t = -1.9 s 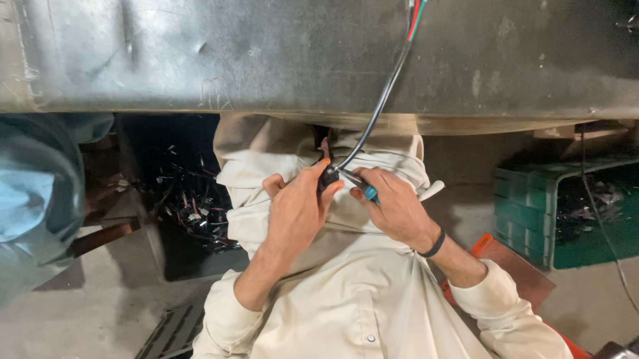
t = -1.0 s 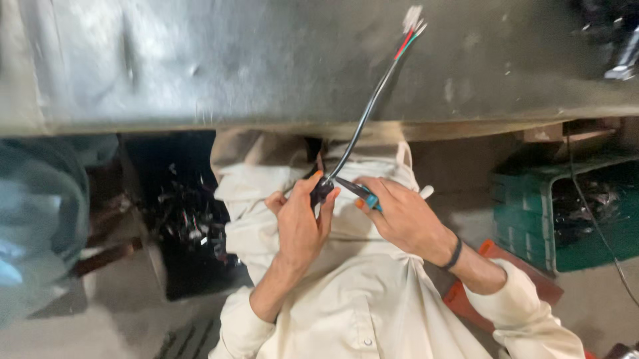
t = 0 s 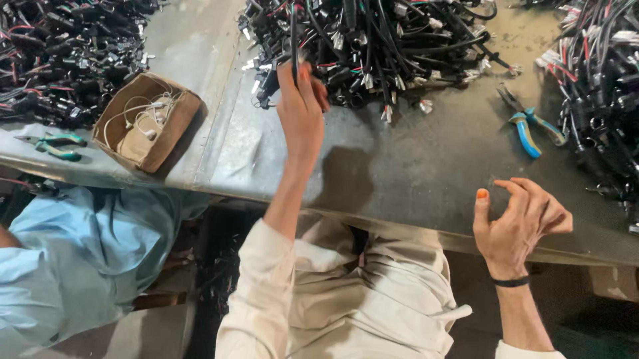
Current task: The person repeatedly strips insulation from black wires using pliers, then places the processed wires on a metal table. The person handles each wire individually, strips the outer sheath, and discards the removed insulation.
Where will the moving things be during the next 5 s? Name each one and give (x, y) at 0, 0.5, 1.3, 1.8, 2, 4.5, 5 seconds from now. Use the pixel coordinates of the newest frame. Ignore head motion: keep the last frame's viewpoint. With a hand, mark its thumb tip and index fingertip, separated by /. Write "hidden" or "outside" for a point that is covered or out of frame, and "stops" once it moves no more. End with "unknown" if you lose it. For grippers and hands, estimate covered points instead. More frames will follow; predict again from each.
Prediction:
blue-handled pliers: (523, 118) (523, 118) (523, 118) (523, 118) (523, 118) (523, 118) (550, 119)
black wire with ignition switch: (295, 55) (336, 211) (382, 239) (445, 284) (453, 283) (430, 258) (419, 234)
left hand: (303, 71)/(308, 70) (328, 220)/(341, 227) (328, 218)/(347, 192) (401, 303)/(387, 274) (389, 310)/(403, 302) (379, 262)/(381, 243) (376, 279)/(364, 254)
right hand: (485, 196)/(499, 196) (351, 310)/(360, 312) (452, 311)/(464, 303) (420, 282)/(422, 274) (421, 297)/(421, 283) (397, 265)/(394, 260) (518, 168)/(544, 141)

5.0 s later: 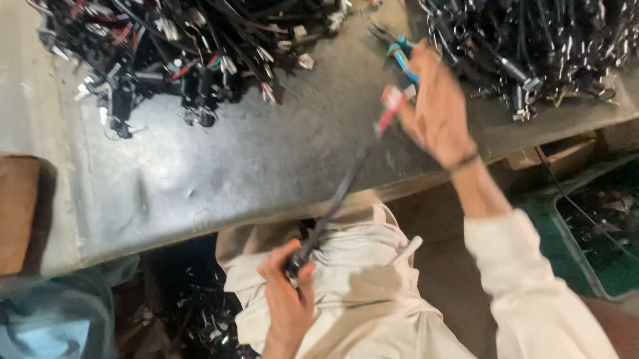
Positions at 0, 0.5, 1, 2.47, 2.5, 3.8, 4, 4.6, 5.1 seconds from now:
blue-handled pliers: (401, 50) (355, 246) (339, 243) (342, 253) (340, 252) (390, 56) stops
black wire with ignition switch: (335, 202) (316, 185) (336, 202) (351, 228) (350, 226) hidden hidden hidden hidden
black wire with ignition switch: hidden hidden hidden hidden hidden hidden hidden (356, 201) (287, 216)
left hand: (313, 263)/(293, 244) (298, 236)/(284, 221) (310, 260)/(301, 245) (325, 288)/(315, 268) (325, 288)/(314, 267) (303, 72)/(291, 27) (223, 61)/(213, 51) (361, 240)/(356, 227) (255, 222)/(255, 208)
right hand: (392, 108)/(404, 73) (375, 281)/(351, 243) (345, 247)/(339, 231) (338, 261)/(329, 243) (336, 261)/(328, 243) (378, 133)/(408, 95) (385, 131)/(404, 113) (375, 194)/(371, 182) (366, 235)/(356, 222)

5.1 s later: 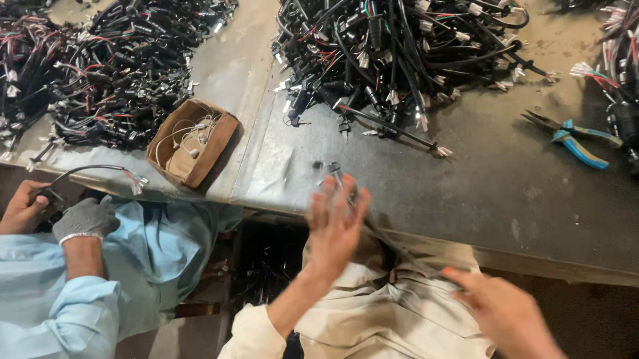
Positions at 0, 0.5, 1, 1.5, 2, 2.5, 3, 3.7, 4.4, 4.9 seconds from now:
blue-handled pliers: (566, 134) (566, 134) (566, 134) (566, 134) (566, 134) (566, 134) (566, 134) (566, 134) (433, 315) (421, 279)
black wire with ignition switch: (391, 244) (385, 248) (419, 257) (468, 304) (454, 317) (414, 310) (470, 283) (482, 270) (433, 217) (439, 248)
left hand: (366, 236)/(372, 223) (413, 300)/(424, 283) (381, 244)/(375, 215) (414, 317)/(418, 303) (415, 308)/(411, 294) (421, 317)/(415, 298) (428, 292)/(450, 283) (410, 287)/(405, 251) (396, 257)/(388, 238) (394, 285)/(390, 268)
right hand: (462, 302)/(455, 283) (429, 318)/(447, 332) (506, 308)/(525, 320) (440, 308)/(441, 304) (432, 312)/(433, 304) (443, 332)/(433, 318) (442, 308)/(433, 301) (469, 258)/(470, 236) (442, 332)/(441, 313) (427, 293)/(426, 273)

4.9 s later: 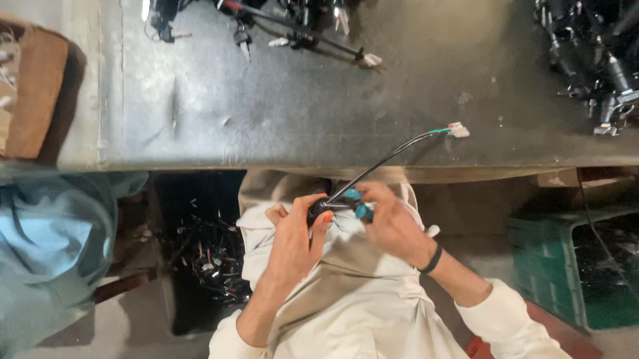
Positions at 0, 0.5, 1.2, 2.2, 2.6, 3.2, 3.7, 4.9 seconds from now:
blue-handled pliers: (355, 203) (360, 216) (364, 225) (370, 230) (455, 94) (497, 35) stops
black wire with ignition switch: (371, 170) (362, 162) (373, 171) (364, 174) outside hidden hidden hidden
black wire with ignition switch: (280, 21) (280, 21) (280, 21) (280, 21) (278, 7) outside (376, 213) (336, 179)
left hand: (329, 217)/(323, 200) (332, 214)/(317, 195) (339, 224)/(324, 203) (344, 231)/(330, 215) (518, 119)/(533, 29) outside (349, 242)/(348, 232) (280, 170)/(286, 138)
right hand: (363, 215)/(360, 196) (363, 228)/(354, 204) (355, 231)/(357, 213) (365, 237)/(367, 219) (444, 132)/(465, 101) (447, 109)/(472, 88) (439, 173)/(424, 156) (423, 233)/(422, 222)

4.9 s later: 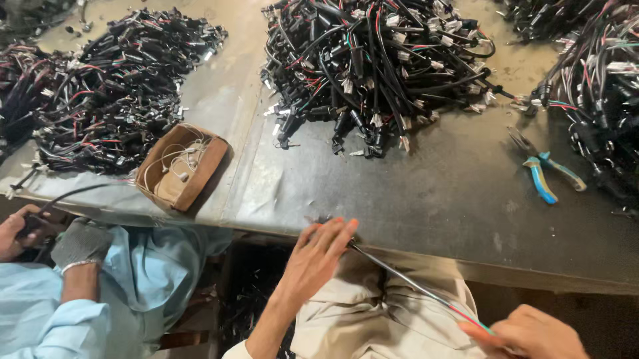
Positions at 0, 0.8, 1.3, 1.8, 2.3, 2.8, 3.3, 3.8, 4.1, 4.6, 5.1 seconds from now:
blue-handled pliers: (537, 164) (537, 164) (537, 164) (537, 164) (537, 164) (537, 164) (537, 164) (460, 323) (398, 320) (412, 309) (408, 315)
black wire with ignition switch: (391, 270) (466, 309) (464, 297) (454, 347) (448, 349) (442, 312) (472, 285) (410, 240) (420, 268) (429, 273) (426, 261)
left hand: (343, 254)/(352, 228) (401, 325)/(405, 307) (406, 325)/(410, 321) (402, 336)/(396, 317) (406, 337)/(403, 319) (415, 334)/(426, 324) (402, 317)/(397, 281) (381, 286)/(371, 265) (375, 298)/(374, 287) (383, 310)/(378, 293) (382, 303)/(373, 286)
right hand: (478, 341)/(477, 327) (416, 318)/(415, 308) (428, 314)/(425, 310) (421, 343)/(412, 326) (417, 343)/(409, 331) (426, 337)/(421, 330) (467, 284)/(465, 271) (459, 331)/(457, 315) (412, 351)/(411, 317) (406, 318)/(404, 294) (410, 329)/(407, 304)

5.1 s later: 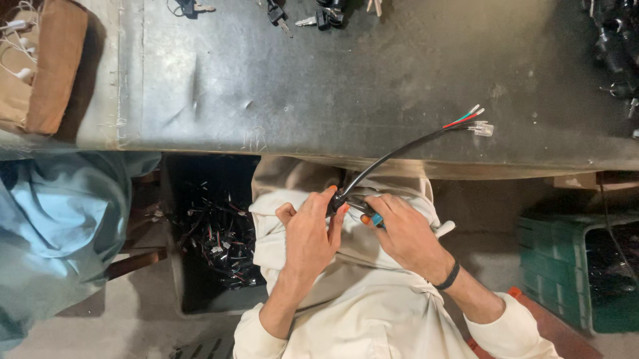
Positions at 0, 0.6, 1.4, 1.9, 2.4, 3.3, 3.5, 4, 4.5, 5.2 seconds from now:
blue-handled pliers: (370, 212) (377, 219) (379, 224) (395, 227) (397, 225) (388, 227) (389, 227) (455, 140) (544, 21) (544, 21)
black wire with ignition switch: (389, 156) (395, 162) (401, 159) (422, 199) (423, 198) (401, 164) (400, 164) outside hidden hidden
black wire with ignition switch: hidden hidden hidden hidden hidden hidden hidden hidden outside (278, 81)
left hand: (345, 208)/(334, 191) (352, 218)/(342, 196) (352, 218)/(345, 196) (370, 246)/(362, 225) (375, 251)/(367, 227) (361, 224)/(354, 204) (361, 221)/(353, 205) (574, 114)/outside outside (270, 104)/(284, 103)
right hand: (373, 226)/(370, 203) (368, 225)/(376, 207) (372, 231)/(376, 213) (386, 225)/(384, 208) (386, 224)/(382, 202) (381, 235)/(386, 220) (382, 235)/(387, 219) (487, 117)/(514, 93) (489, 91)/(504, 81) (475, 108)/(479, 111)

